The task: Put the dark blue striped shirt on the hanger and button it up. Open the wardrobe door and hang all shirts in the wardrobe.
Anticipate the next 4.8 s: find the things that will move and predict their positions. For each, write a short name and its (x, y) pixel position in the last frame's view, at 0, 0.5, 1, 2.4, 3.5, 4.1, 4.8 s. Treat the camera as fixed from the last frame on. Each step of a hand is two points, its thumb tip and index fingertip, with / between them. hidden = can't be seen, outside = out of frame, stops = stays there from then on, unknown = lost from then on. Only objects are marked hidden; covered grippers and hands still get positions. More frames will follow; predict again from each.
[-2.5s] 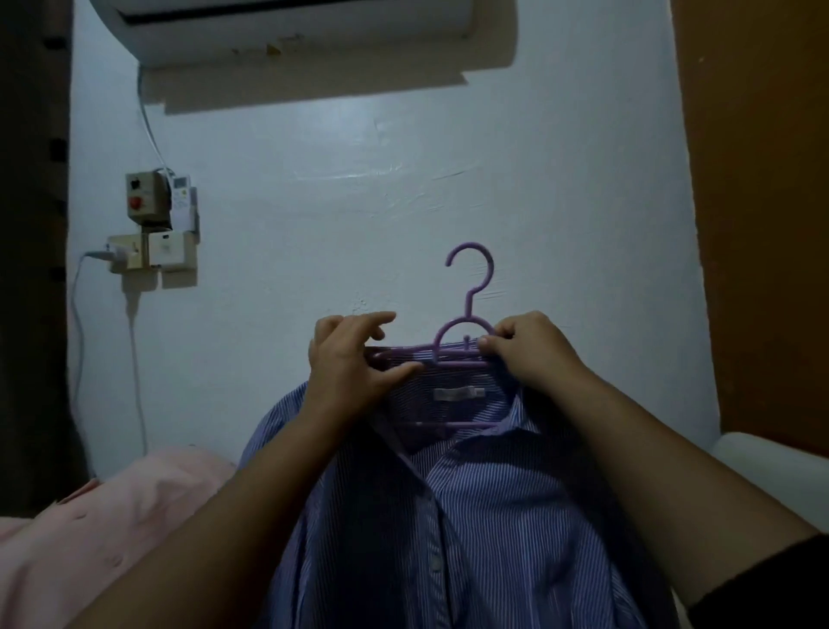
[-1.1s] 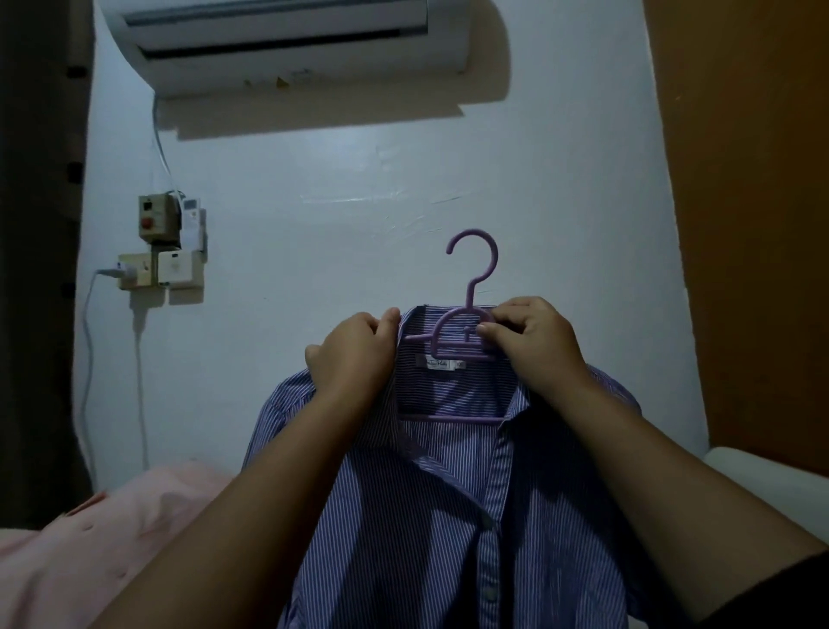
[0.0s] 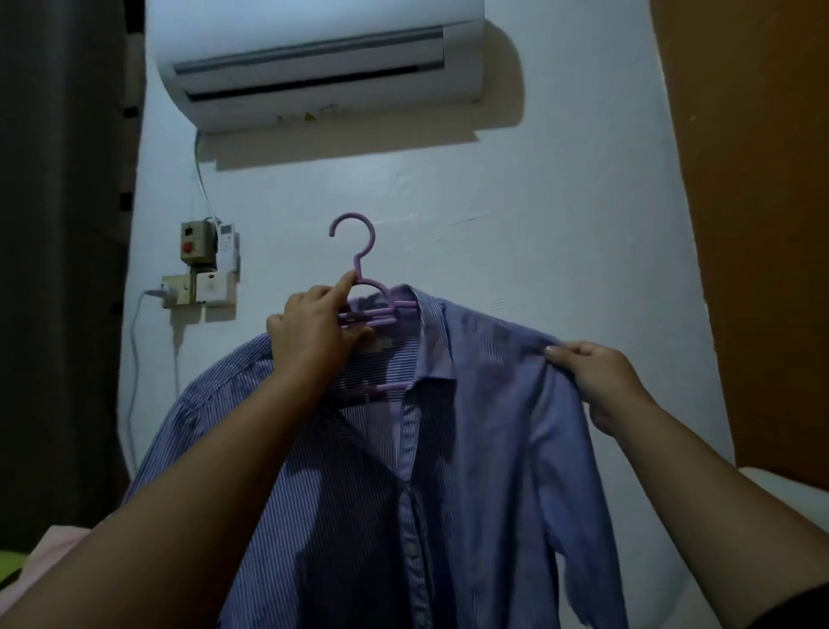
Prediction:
blue striped shirt on purple hanger: (402, 467) (387, 483) (376, 472) (131, 602) (114, 626) (114, 626) hidden
left hand: (370, 320)/(353, 264) (361, 340)/(347, 279) (339, 369)/(312, 304) (44, 530)/(11, 508) (376, 479)/(357, 442) (593, 490)/(559, 435) outside
right hand: (544, 352)/(542, 356) (467, 327)/(467, 314) (441, 339)/(437, 346) (190, 507)/(211, 497) (421, 480)/(440, 444) (658, 475)/(676, 436) outside

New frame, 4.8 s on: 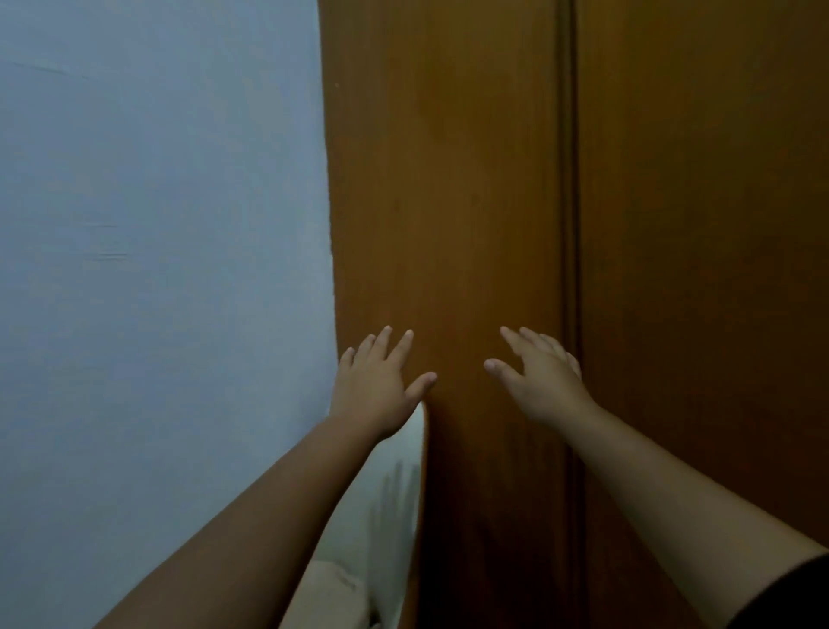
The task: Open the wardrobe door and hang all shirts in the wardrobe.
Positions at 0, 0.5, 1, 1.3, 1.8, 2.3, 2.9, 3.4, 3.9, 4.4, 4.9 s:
wooden wardrobe door with sticker: (712, 324) (712, 324) (712, 324) (712, 324) outside outside outside outside outside outside hidden
left hand: (434, 365)/(408, 321) (542, 291)/(526, 244) (564, 181)/(542, 137) (567, 153)/(549, 118) (577, 123)/(542, 97) (577, 122)/(541, 97) (573, 119)/(542, 95) (571, 107)/(540, 89) (573, 52)/outside outside unknown
right hand: (488, 353)/(504, 319) (570, 260)/(578, 223) (560, 156)/(564, 138) (549, 86)/(570, 78) (546, 80)/(549, 52) (546, 82)/(538, 56) (536, 85)/(537, 58) (537, 76)/(539, 55) outside outside outside

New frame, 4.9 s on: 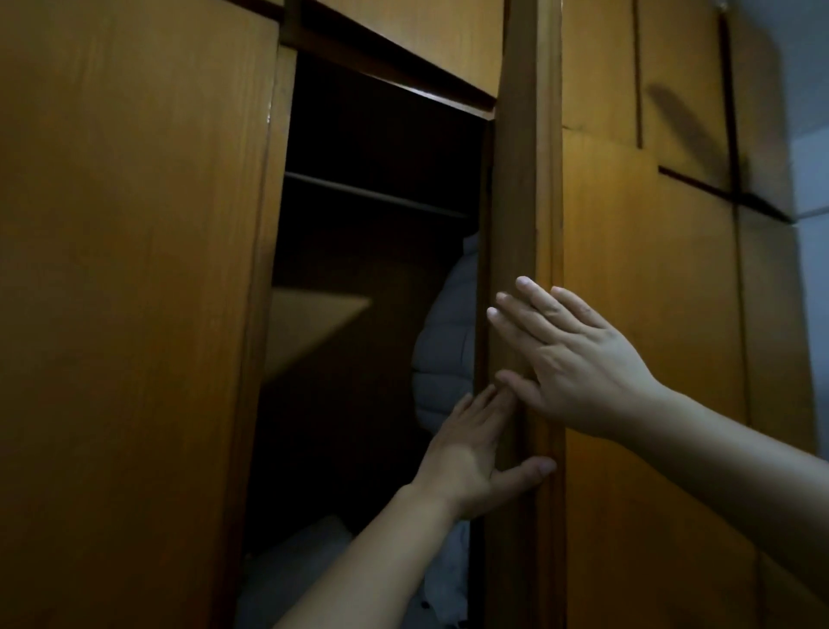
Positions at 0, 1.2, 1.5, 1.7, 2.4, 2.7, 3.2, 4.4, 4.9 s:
wooden wardrobe door with sticker: (525, 344) (635, 370) (639, 373) (642, 377) (648, 395) (648, 395) (648, 395) hidden hidden
left hand: (561, 458)/(524, 375) (773, 515)/(723, 387) (779, 514)/(727, 384) (775, 516)/(715, 385) (710, 508)/(638, 403) (571, 499)/(516, 398) (200, 588)/(165, 456) unknown
right hand: (499, 368)/(503, 310) (717, 375)/(733, 326) (729, 367)/(736, 328) (728, 369)/(732, 329) (682, 382)/(669, 334) (569, 406)/(567, 357) (260, 472)/(287, 414) unknown

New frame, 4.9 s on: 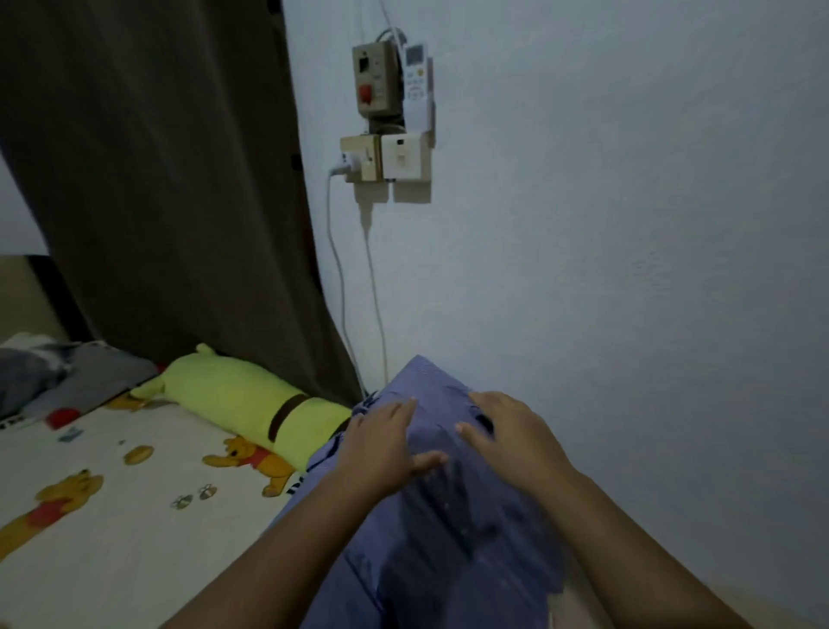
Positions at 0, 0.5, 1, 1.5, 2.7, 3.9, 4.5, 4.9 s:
blue striped shirt on purple hanger: (434, 525) (434, 525) (434, 525) (382, 399) (367, 364) (509, 339) (561, 367) (605, 417)
left hand: (448, 449)/(413, 386) (345, 447)/(309, 419) (351, 413)/(316, 409) (362, 420)/(317, 423) (365, 412)/(306, 369) (517, 246)/(494, 169) (582, 257)/(567, 181) (597, 297)/(582, 218)
right hand: (456, 419)/(467, 386) (351, 420)/(356, 396) (345, 398)/(338, 391) (352, 401)/(345, 395) (339, 384)/(334, 338) (525, 214)/(564, 139) (582, 223)/(644, 117) (612, 273)/(620, 191)

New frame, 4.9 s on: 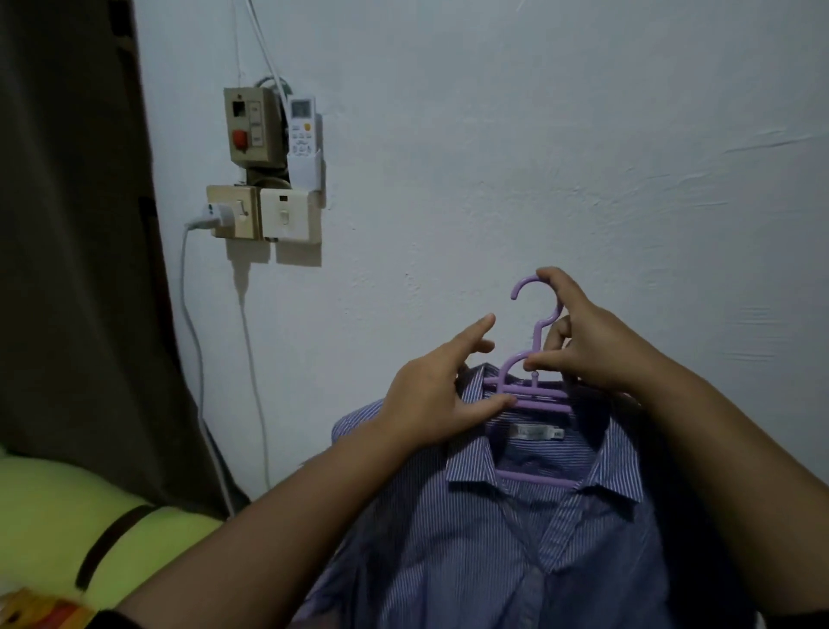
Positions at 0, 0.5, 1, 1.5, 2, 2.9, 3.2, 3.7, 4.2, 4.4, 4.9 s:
blue striped shirt on purple hanger: (531, 545) (453, 605) (313, 619) outside (289, 618) (344, 592) (376, 577) outside outside outside hidden
pink shirt on purple hanger: hidden outside outside outside outside outside outside outside (635, 607) outside outside
left hand: (512, 396)/(490, 306) (322, 448)/(303, 414) (150, 582)/(101, 574) outside (71, 587)/(21, 602) (245, 490)/(169, 429) (296, 437)/(219, 349) (475, 366)/(393, 261) outside outside unknown
right hand: (523, 366)/(525, 277) (402, 462)/(377, 387) (254, 539)/(201, 481) (209, 566)/(153, 509) (232, 524)/(190, 458) (284, 416)/(279, 331) (347, 350)/(360, 272) (595, 308)/(661, 175) unknown

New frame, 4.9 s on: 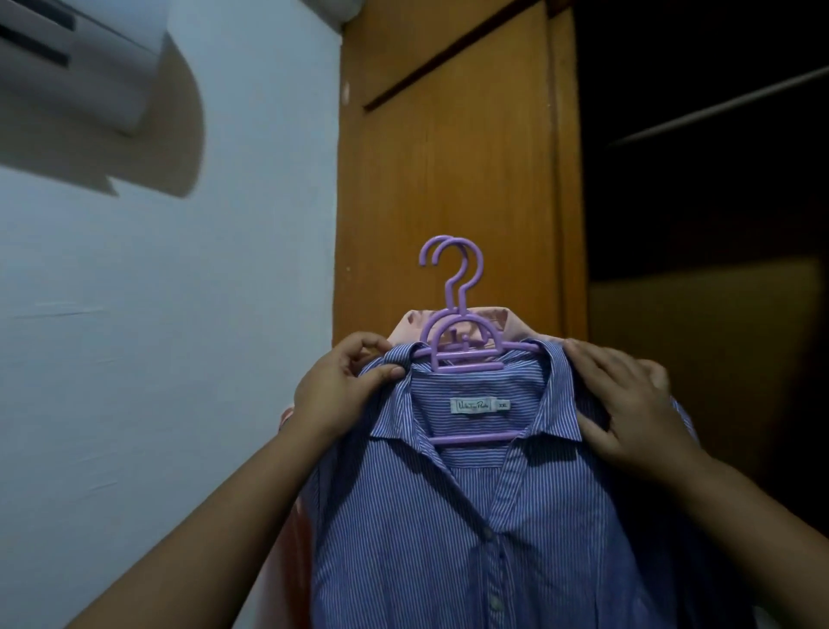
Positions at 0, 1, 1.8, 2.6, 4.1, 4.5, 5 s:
blue striped shirt on purple hanger: (492, 512) (713, 442) (762, 410) (751, 403) (717, 402) (715, 401) (709, 393)
pink shirt on purple hanger: (291, 558) (463, 435) (501, 405) (512, 410) (488, 410) (487, 407) (486, 400)
left hand: (409, 369)/(395, 349) (509, 283)/(513, 279) (513, 297)/(499, 275) (523, 302)/(495, 309) (513, 280)/(504, 277) (523, 286)/(508, 276) (528, 289)/(516, 269)
right hand: (568, 411)/(560, 340) (805, 365)/outside outside outside (798, 315)/outside (792, 315)/outside (785, 310)/outside

